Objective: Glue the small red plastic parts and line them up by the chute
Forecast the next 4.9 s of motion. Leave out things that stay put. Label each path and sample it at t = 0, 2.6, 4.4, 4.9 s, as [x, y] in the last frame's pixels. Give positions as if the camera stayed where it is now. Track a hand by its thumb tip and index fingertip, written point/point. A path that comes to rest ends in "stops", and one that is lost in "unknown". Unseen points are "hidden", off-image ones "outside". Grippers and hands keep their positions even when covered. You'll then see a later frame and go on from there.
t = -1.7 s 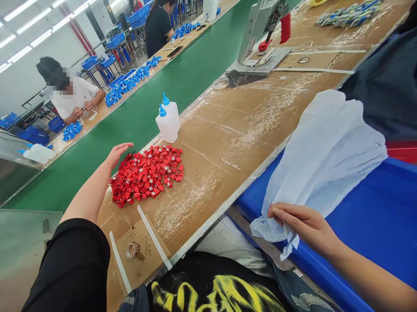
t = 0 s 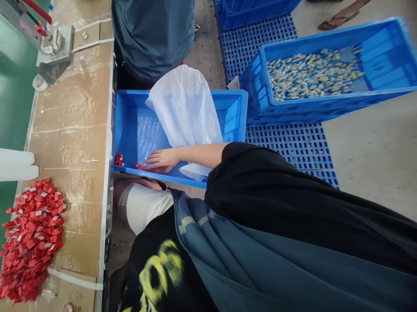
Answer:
right hand: [163, 171]/[146, 169] [62, 188]/[50, 172] unknown

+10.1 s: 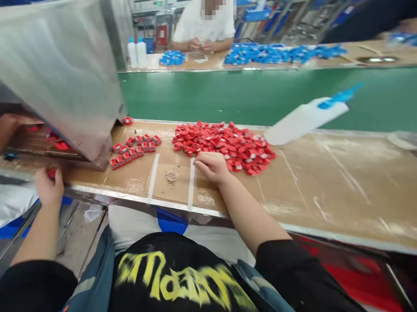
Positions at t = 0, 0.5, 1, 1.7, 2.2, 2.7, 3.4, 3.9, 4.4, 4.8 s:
red toy car body: [51, 173] [171, 136] [181, 146] [185, 149] [185, 148] [174, 132] [176, 133] [178, 144] stops
small red plastic part: hidden hidden hidden hidden hidden hidden hidden [194, 140] [186, 141] [181, 144]
thin glue applicator stick: hidden hidden [187, 166] [192, 148] [193, 146] hidden hidden hidden hidden hidden
left hand: [64, 173]/[60, 168] [179, 133]/[174, 136] [191, 155]/[186, 143] [192, 159]/[188, 146] [192, 156]/[188, 144] [183, 136]/[177, 127] [184, 139]/[178, 127] [187, 152]/[182, 138] [188, 152]/[185, 138] [188, 154]/[187, 142]
right hand: [195, 164]/[197, 169] [178, 173]/[186, 176] [188, 165]/[200, 171] [195, 145]/[200, 154] [198, 143]/[203, 153] [179, 159]/[185, 161] [195, 134]/[190, 133] [190, 141]/[189, 141] [186, 144]/[187, 143] [183, 145]/[181, 144]

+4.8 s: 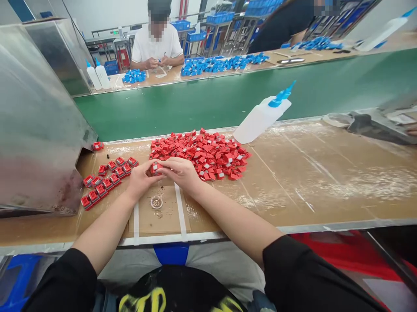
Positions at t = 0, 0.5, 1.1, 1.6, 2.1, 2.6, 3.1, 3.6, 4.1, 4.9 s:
red toy car body: [155, 169] [158, 165] [165, 156] [163, 158] [163, 169] [283, 173] [308, 163] [308, 163] [308, 163] hidden
red toy car body: [132, 162] [132, 162] [132, 162] [132, 162] [132, 162] [138, 158] [163, 170] [163, 171] [164, 173] [157, 164]
thin glue applicator stick: hidden hidden hidden hidden hidden hidden hidden [163, 197] [170, 168] [163, 189]
left hand: [166, 176]/[162, 162] [166, 174]/[162, 160] [166, 167]/[161, 147] [161, 165]/[161, 153] [158, 166]/[164, 159] [144, 164]/[143, 154] [167, 181]/[165, 164] [168, 180]/[166, 164] [168, 181]/[167, 166] [161, 171]/[158, 156]
right hand: [158, 169]/[156, 166] [160, 167]/[159, 165] [161, 162]/[161, 147] [162, 165]/[157, 150] [161, 178]/[158, 161] [255, 165]/[270, 156] [160, 199]/[175, 198] [160, 197]/[174, 198] [173, 162]/[182, 172] [164, 190]/[178, 194]

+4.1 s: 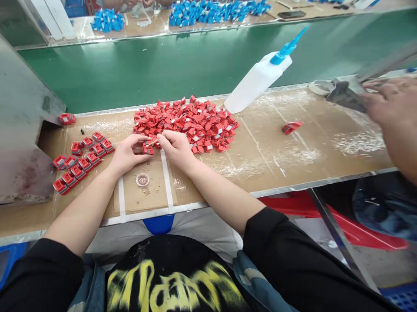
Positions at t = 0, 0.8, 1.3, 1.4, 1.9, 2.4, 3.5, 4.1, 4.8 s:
red toy car body: [148, 148] [139, 139] [134, 137] [135, 137] [135, 140] [142, 144] [147, 149] [150, 141] [148, 147]
thin glue applicator stick: [154, 142] [147, 166] hidden hidden hidden hidden hidden hidden hidden
left hand: [153, 157]/[151, 140] [145, 146]/[140, 129] [143, 144]/[136, 128] [143, 145]/[137, 128] [144, 145]/[137, 129] [149, 152]/[145, 134] [150, 156]/[154, 143] [156, 168]/[152, 126] [156, 165]/[154, 131]
right hand: [157, 135]/[168, 146] [148, 167]/[163, 170] [159, 142]/[157, 143] [158, 145]/[156, 145] [161, 151]/[154, 152] [156, 145]/[149, 138] [145, 156]/[140, 142] [147, 154]/[147, 140] [143, 156]/[146, 145]

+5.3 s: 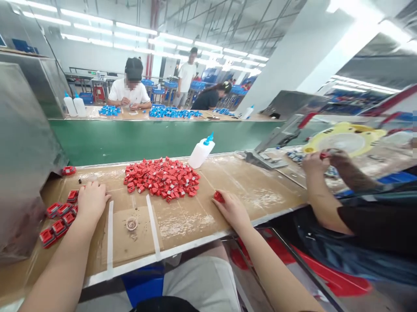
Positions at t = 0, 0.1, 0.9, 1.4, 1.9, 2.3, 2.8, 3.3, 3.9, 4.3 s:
red toy car body: [219, 198] [225, 190] [226, 191] [226, 191] [226, 191] [226, 191] [226, 191] [226, 191] hidden hidden
red toy car body: [115, 193] [117, 193] [135, 193] [137, 194] [138, 194] [138, 194] [128, 184] [132, 186] [135, 191] [134, 194]
thin glue applicator stick: hidden hidden hidden [142, 211] [142, 193] [143, 192] [136, 217] hidden hidden hidden
left hand: [110, 193]/[104, 194] [109, 194]/[103, 195] [141, 201]/[138, 183] [142, 202]/[140, 185] [143, 202]/[141, 185] [143, 201]/[140, 185] [134, 189]/[125, 174] [138, 192]/[130, 175] [142, 199]/[136, 181] [142, 201]/[137, 182]
right hand: [214, 198]/[215, 191] [219, 189]/[222, 182] [138, 220]/[150, 219] [145, 203]/[157, 206] [145, 190]/[154, 196] [147, 189]/[155, 195] [137, 209]/[142, 209] [144, 193]/[144, 191] [139, 192]/[135, 191] [139, 194]/[135, 193]

